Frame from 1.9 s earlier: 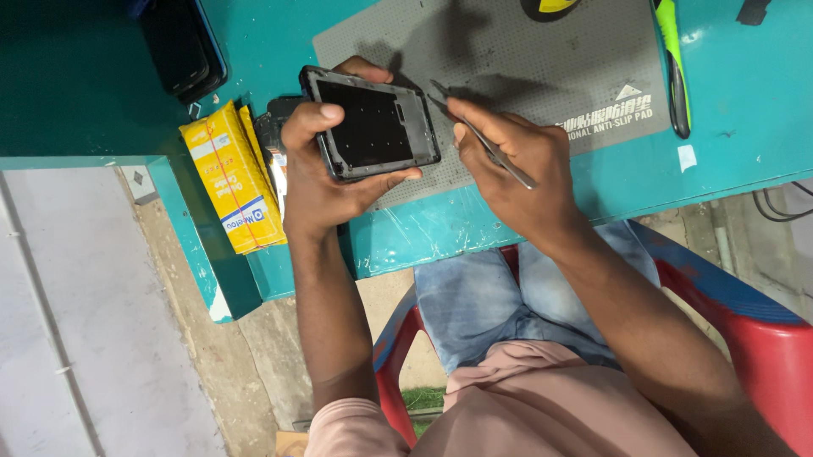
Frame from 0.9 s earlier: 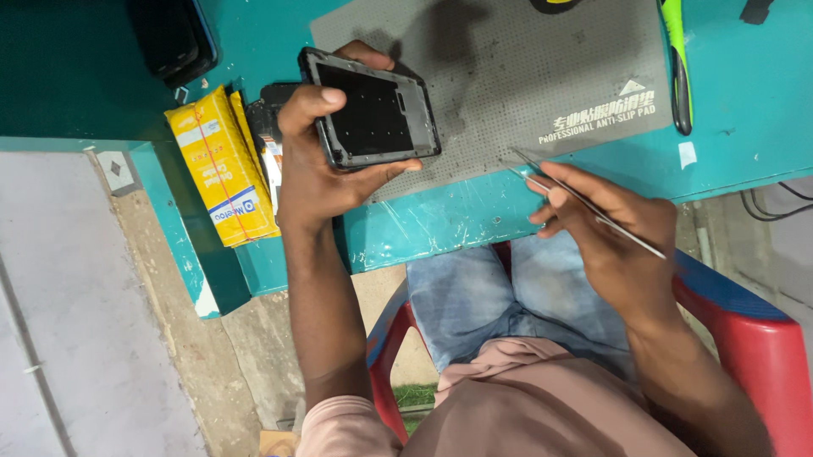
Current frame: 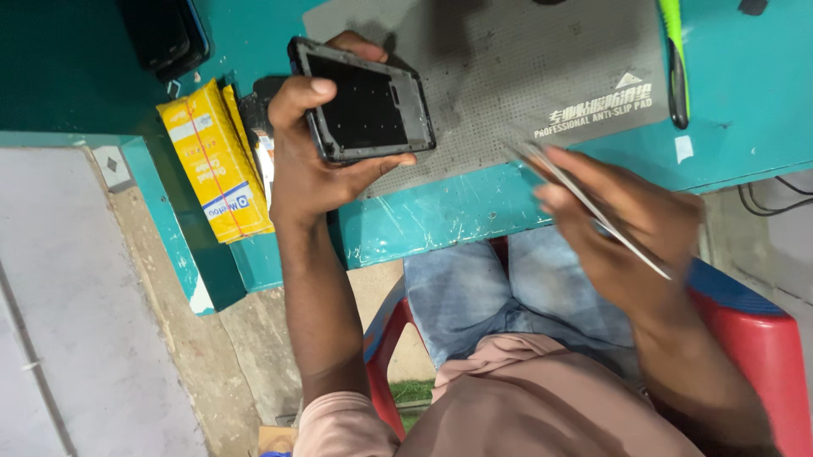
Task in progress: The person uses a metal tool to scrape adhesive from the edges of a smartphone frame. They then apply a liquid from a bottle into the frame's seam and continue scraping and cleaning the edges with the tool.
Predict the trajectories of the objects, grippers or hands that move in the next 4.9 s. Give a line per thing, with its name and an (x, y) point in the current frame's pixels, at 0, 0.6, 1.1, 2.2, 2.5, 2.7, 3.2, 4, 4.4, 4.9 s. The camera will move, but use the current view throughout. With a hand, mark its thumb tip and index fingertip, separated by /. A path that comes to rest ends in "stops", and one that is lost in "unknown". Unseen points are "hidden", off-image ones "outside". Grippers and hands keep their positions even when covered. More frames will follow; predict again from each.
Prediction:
metal tweezers: (592, 208) (484, 117) (492, 48) (467, 26) (467, 28) (465, 28) (464, 30) (442, 31) (444, 24) (448, 23)
right hand: (551, 191)/(560, 153) (443, 108)/(446, 78) (435, 66)/(444, 47) (432, 63)/(445, 44) (432, 66)/(444, 47) (431, 63)/(443, 44) (433, 61)/(443, 43) (421, 79)/(429, 70) (427, 75)/(435, 61) (422, 72)/(429, 64)

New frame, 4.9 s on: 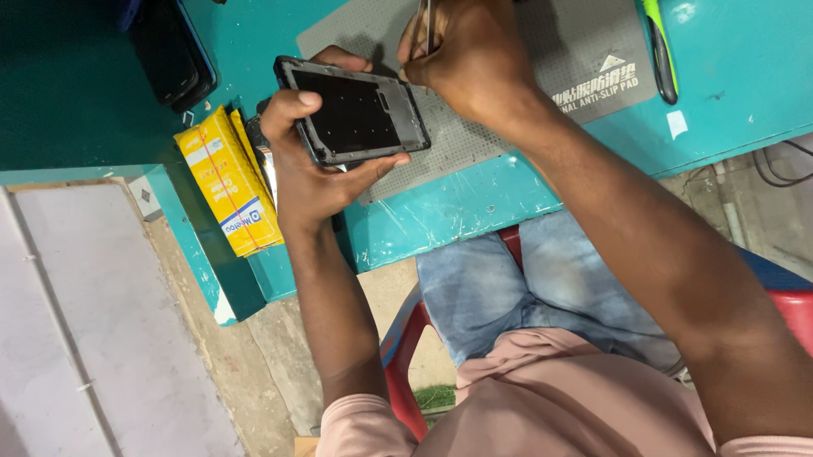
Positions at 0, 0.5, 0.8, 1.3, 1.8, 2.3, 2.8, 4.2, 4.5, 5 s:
metal tweezers: (426, 23) (450, 21) (442, 16) (446, 26) (446, 33) (438, 35) (446, 23) (441, 32) stops
right hand: (406, 72)/(411, 64) (421, 67)/(420, 56) (425, 55)/(429, 30) (412, 64)/(427, 42) (409, 71)/(419, 48) (417, 63)/(430, 54) (416, 59)/(430, 57) (412, 62)/(421, 71) (412, 68)/(414, 63) (413, 66)/(416, 65)

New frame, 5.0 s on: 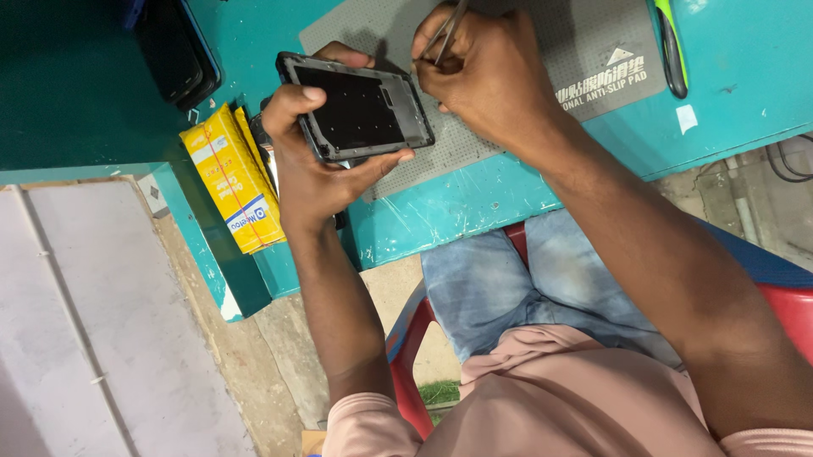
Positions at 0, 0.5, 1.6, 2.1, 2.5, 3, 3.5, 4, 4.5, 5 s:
black smartphone frame: (356, 108) (353, 89) (350, 56) (356, 54) (360, 53) (359, 56) (360, 61) (358, 62) (359, 65) (353, 69)
left hand: (419, 159)/(324, 92) (420, 150)/(317, 62) (397, 116)/outside (401, 122)/outside (410, 126)/outside (409, 125)/outside (412, 138)/(316, 12) (413, 140)/(318, 18) (412, 139)/(315, 21) (411, 145)/(310, 33)

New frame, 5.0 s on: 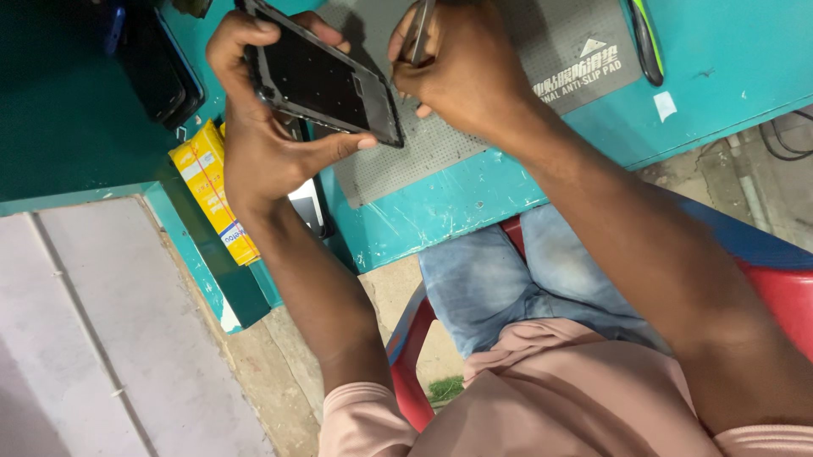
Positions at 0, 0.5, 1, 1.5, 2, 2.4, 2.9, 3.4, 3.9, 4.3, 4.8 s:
black smartphone frame: (321, 76) (312, 84) (172, 118) (129, 143) (193, 139) (204, 136) (174, 151) (235, 138) (244, 131) (217, 146) (209, 146)
metal tweezers: (419, 28) (406, 28) (322, 58) (228, 93) hidden hidden hidden hidden hidden hidden hidden
green and black toothbrush: (640, 18) (640, 18) (640, 18) outside (412, 144) (375, 136) (444, 121) (393, 137) (394, 131) (367, 169) (347, 161)
left hand: (388, 148)/(272, 44) (382, 150)/(266, 59) (281, 184)/(111, 51) (135, 208)/(128, 72) (159, 183)/(191, 89) (177, 178)/(212, 79) (152, 196)/(195, 84) (211, 198)/(260, 99) (233, 185)/(265, 94) (195, 190)/(224, 95) (181, 188)/(212, 94)
right hand: (398, 73)/(398, 60) (405, 78)/(401, 39) (402, 70)/(419, 33) outside (379, 158)/(360, 144) (362, 142)/(342, 159) (448, 139)/(405, 152) (382, 144)/(366, 156) (396, 138)/(381, 147) (370, 167)/(352, 179) (364, 170)/(342, 173)

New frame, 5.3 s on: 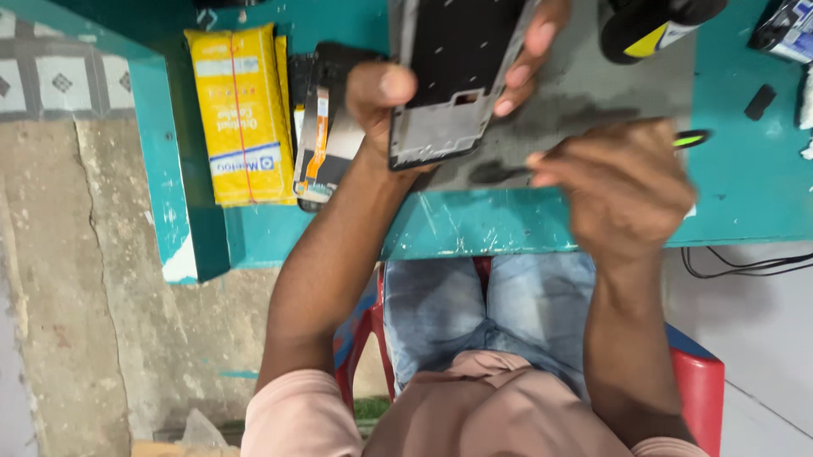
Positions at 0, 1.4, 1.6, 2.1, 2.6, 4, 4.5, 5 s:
black smartphone frame: (455, 61) (475, 32) (473, 25) (497, 36) (500, 45) (497, 50) stops
green and black toothbrush: (591, 155) (741, 113) stops
dark cleaner bottle: (657, 24) (673, 11) (654, 29) (649, 44) (644, 52) (636, 58) stops
left hand: (394, 94)/(503, 19) (453, 63)/outside (470, 78)/outside (490, 60)/outside (492, 58)/outside (491, 63)/outside stops
right hand: (538, 160)/(539, 159) (618, 43)/outside (600, 48)/outside (659, 54)/(648, 7) (660, 62)/(635, 22) (637, 46)/(624, 36) (634, 56)/(618, 43) (637, 53)/(623, 39)

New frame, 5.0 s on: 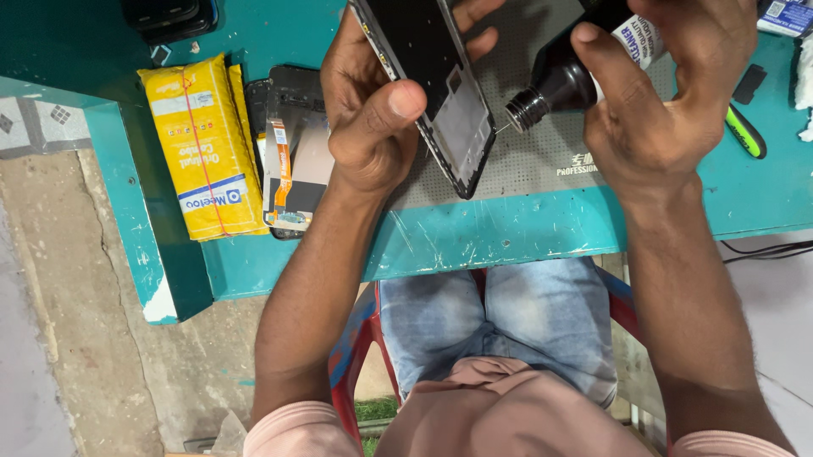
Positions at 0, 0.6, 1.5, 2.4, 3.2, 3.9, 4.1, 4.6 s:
black smartphone frame: (424, 76) (423, 75) (422, 75) (422, 73) (388, 48) (369, 57) (380, 60) (410, 86)
metal tweezers: hidden hidden hidden hidden (460, 84) (493, 96) (547, 80) (573, 111)
dark cleaner bottle: (601, 57) (601, 62) (594, 66) (596, 67) (613, 28) (647, 41) stops
left hand: (415, 96)/outside (419, 103)/outside (423, 107)/outside (424, 114)/outside (456, 136)/outside (427, 142)/outside (434, 143)/outside (445, 175)/(399, 20)
right hand: (601, 48)/(577, 38) (591, 49)/(574, 44) (580, 58)/(566, 52) (590, 56)/(576, 46) (554, 69)/outside (476, 89)/(499, 97) (528, 66)/(555, 100) (546, 99)/(568, 128)

